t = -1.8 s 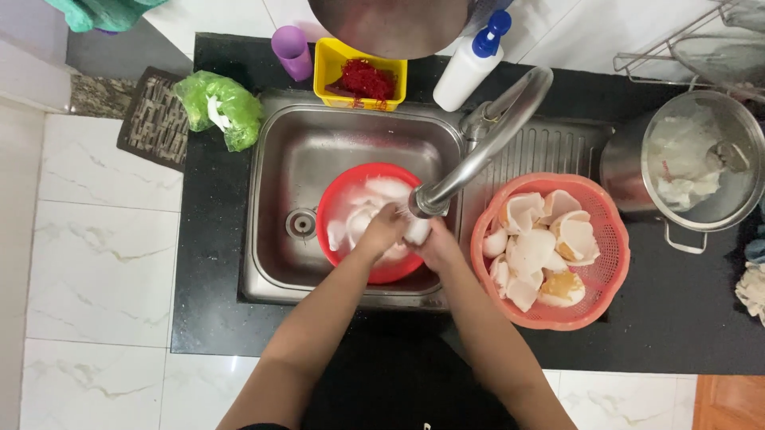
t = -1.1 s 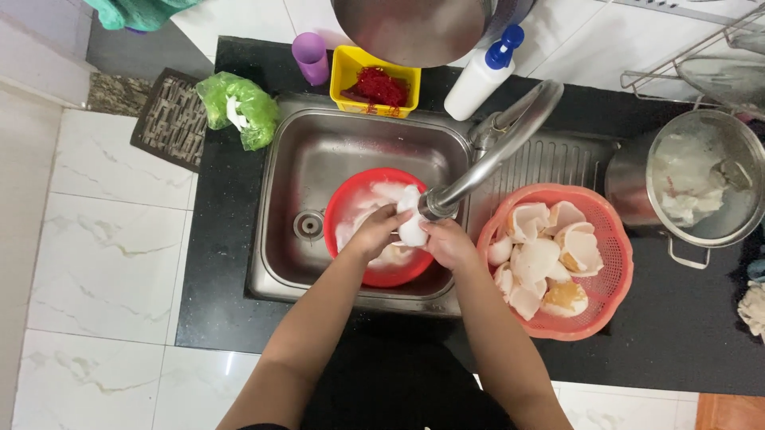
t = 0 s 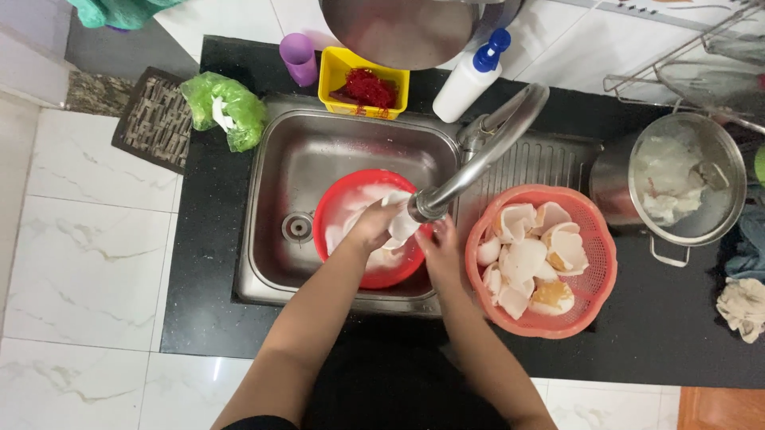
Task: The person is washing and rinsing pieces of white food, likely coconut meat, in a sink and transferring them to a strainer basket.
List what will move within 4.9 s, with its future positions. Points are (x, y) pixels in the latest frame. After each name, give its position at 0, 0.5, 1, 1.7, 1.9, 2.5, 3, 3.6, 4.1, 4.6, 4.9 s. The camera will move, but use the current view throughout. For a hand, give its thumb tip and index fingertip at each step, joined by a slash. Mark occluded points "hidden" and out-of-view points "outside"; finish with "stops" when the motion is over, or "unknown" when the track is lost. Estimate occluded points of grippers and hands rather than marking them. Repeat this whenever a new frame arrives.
curved white coconut piece: (403, 222) (404, 224) (399, 214) (566, 246) stops
angular white coconut piece: hidden hidden hidden (403, 233) (406, 230) (417, 235) (398, 223) (397, 218) (466, 246) (565, 281) (565, 281)
left hand: (403, 206)/(401, 197) (395, 212)/(394, 205) (395, 231)/(387, 215) (409, 229)/(406, 221) (407, 210)/(409, 210) (432, 221)/(435, 211) (402, 202)/(414, 206) (405, 227)/(402, 211) (398, 253)/(393, 242) (402, 218)/(401, 212) (398, 201)/(397, 203)
right hand: (415, 230)/(438, 214) (411, 225)/(419, 218) (418, 221)/(417, 209) (557, 274)/(548, 268) (461, 242)/(467, 227) (442, 211)/(419, 235) (420, 223)/(415, 227) (407, 224)/(409, 223) (485, 247)/(485, 226) (487, 244)/(501, 229) (400, 211)/(394, 210)

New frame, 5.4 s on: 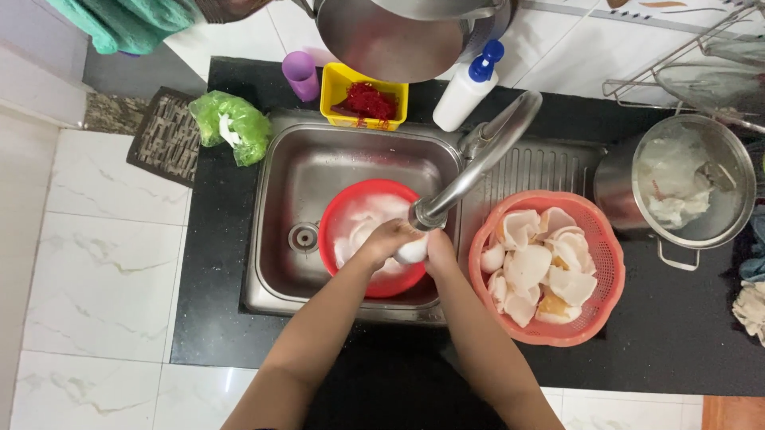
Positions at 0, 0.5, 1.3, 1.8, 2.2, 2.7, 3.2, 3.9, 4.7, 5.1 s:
jagged white coconut piece: (411, 248) (417, 247) (418, 233) (522, 260) (557, 249) (575, 251) stops
large oval coconut piece with brown patch: hidden hidden hidden hidden (395, 260) (402, 239) (398, 243) (401, 231) (416, 238) (422, 235)
left hand: (419, 233)/(409, 224) (417, 248)/(412, 247) (405, 230)/(409, 210) (389, 262)/(396, 249) (401, 264)/(396, 247) (398, 218)/(404, 213) (396, 200)/(403, 210) (392, 206)/(397, 210) (407, 227)/(410, 212) (418, 246)/(407, 247)
right hand: (412, 219)/(408, 228) (407, 215)/(403, 223) (436, 240)/(437, 225) (552, 273)/(547, 247) (522, 264)/(540, 246) (395, 220)/(396, 212) (395, 227)/(391, 225) (413, 224)/(413, 225) (424, 230)/(438, 217) (439, 236)/(441, 221)

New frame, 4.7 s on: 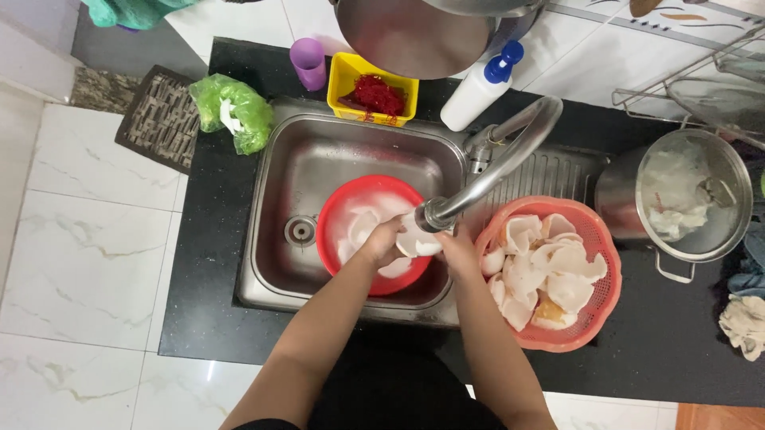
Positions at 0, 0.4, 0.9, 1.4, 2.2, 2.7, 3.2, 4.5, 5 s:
large oval coconut piece with brown patch: (417, 238) (424, 235) (567, 280) (548, 291) stops
round white coconut piece: hidden hidden hidden hidden (406, 216) (401, 230) (405, 224) (540, 263) (540, 263)
long white coconut piece: hidden hidden hidden hidden hidden hidden hidden (395, 251) (397, 228)
left hand: (409, 227)/(412, 211) (419, 246)/(407, 247) (400, 244)/(399, 231) (404, 247)/(401, 235) (420, 245)/(415, 245) (400, 223)/(390, 221) (404, 223)/(403, 209) (388, 237)/(389, 236) (403, 231)/(388, 210)
right hand: (427, 231)/(442, 218) (441, 237)/(443, 222) (555, 299)/(577, 288) (546, 303)/(591, 289) (406, 217)/(413, 217) (402, 222)/(412, 219) (420, 233)/(418, 226) (444, 253)/(435, 253) (405, 212)/(414, 208)

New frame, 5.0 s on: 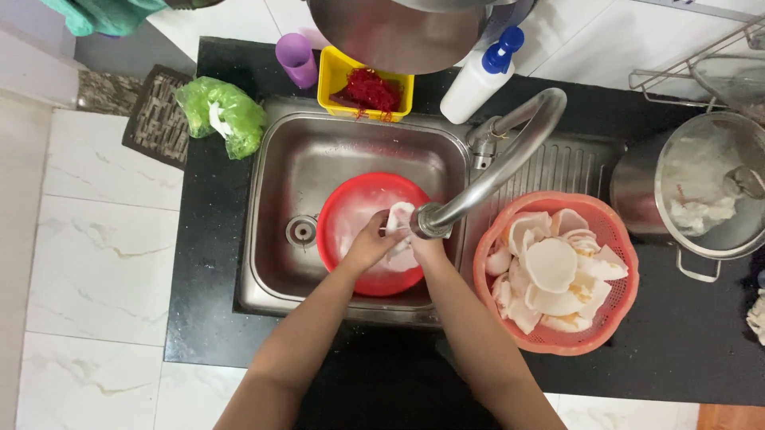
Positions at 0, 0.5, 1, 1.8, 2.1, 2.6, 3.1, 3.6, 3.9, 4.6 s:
long white coconut piece: (400, 227) (405, 238) (404, 235) (589, 246) (558, 224) (554, 218) stops
left hand: (405, 233)/(389, 210) (401, 221)/(400, 216) (407, 220)/(412, 223) (403, 245)/(397, 235) (401, 240)/(404, 232) (386, 235)/(389, 228) (393, 221)/(399, 214) (391, 229)/(379, 218) (406, 232)/(404, 209) (398, 233)/(404, 226)
right hand: (408, 210)/(418, 205) (407, 214)/(431, 209) (398, 223)/(411, 215) (618, 239)/(628, 227) (577, 228)/(576, 219) (539, 273)/(555, 262) (471, 254)/(494, 226) (394, 242)/(402, 237) (414, 240)/(416, 220) (418, 243)/(419, 223)

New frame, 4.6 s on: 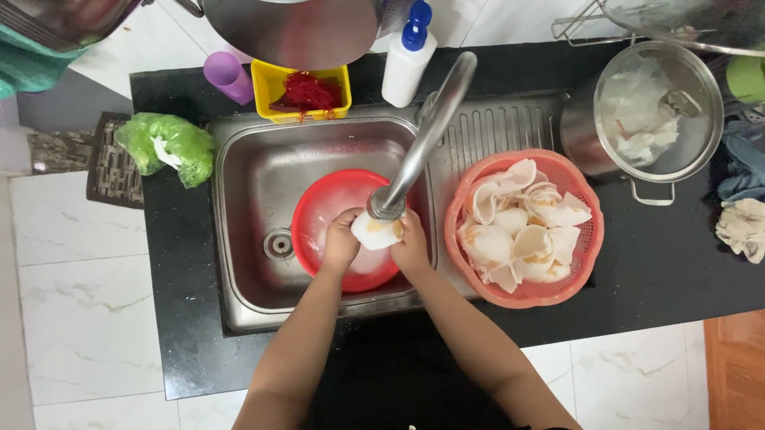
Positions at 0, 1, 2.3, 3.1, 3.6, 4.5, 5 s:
broad cupped coconut piece: (377, 231) (538, 203) (538, 212) stops
small bowl-shaped coconut piece: hidden hidden (373, 220) (370, 236) (363, 228) (513, 217) (505, 197)
left hand: (367, 222)/(372, 214) (356, 241)/(347, 213) (364, 219)/(363, 211) (348, 231)/(349, 226) (362, 232)/(358, 219) (371, 264)/(366, 245) (366, 211)/(364, 204)
right hand: (388, 228)/(385, 208) (495, 230)/(515, 209) (368, 212)/(376, 208) (369, 216)/(377, 203) (376, 227)/(381, 210) (534, 220)/(533, 197) (377, 222)/(382, 206)

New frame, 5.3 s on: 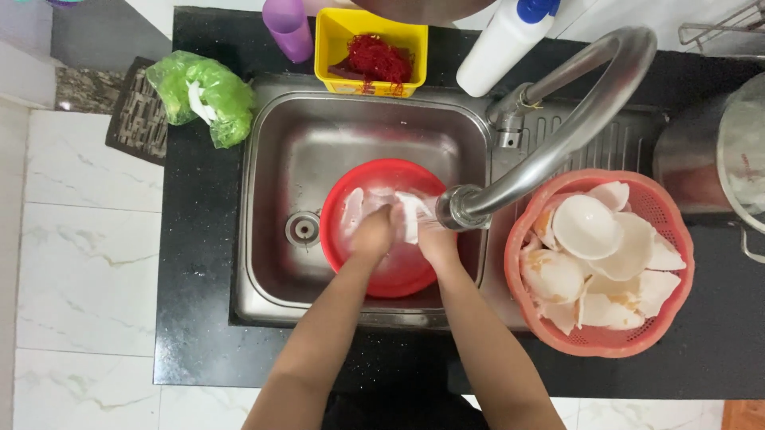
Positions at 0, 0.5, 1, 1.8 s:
oblong white coconut piece: (412, 216) (412, 225) (413, 237) (661, 284)
left hand: (402, 207)/(394, 216) (384, 208)/(391, 196) (388, 219)/(386, 213) (401, 222)/(418, 194)
right hand: (407, 206)/(410, 202) (411, 224)/(414, 210) (406, 215)/(418, 212) (648, 270)/(673, 266)

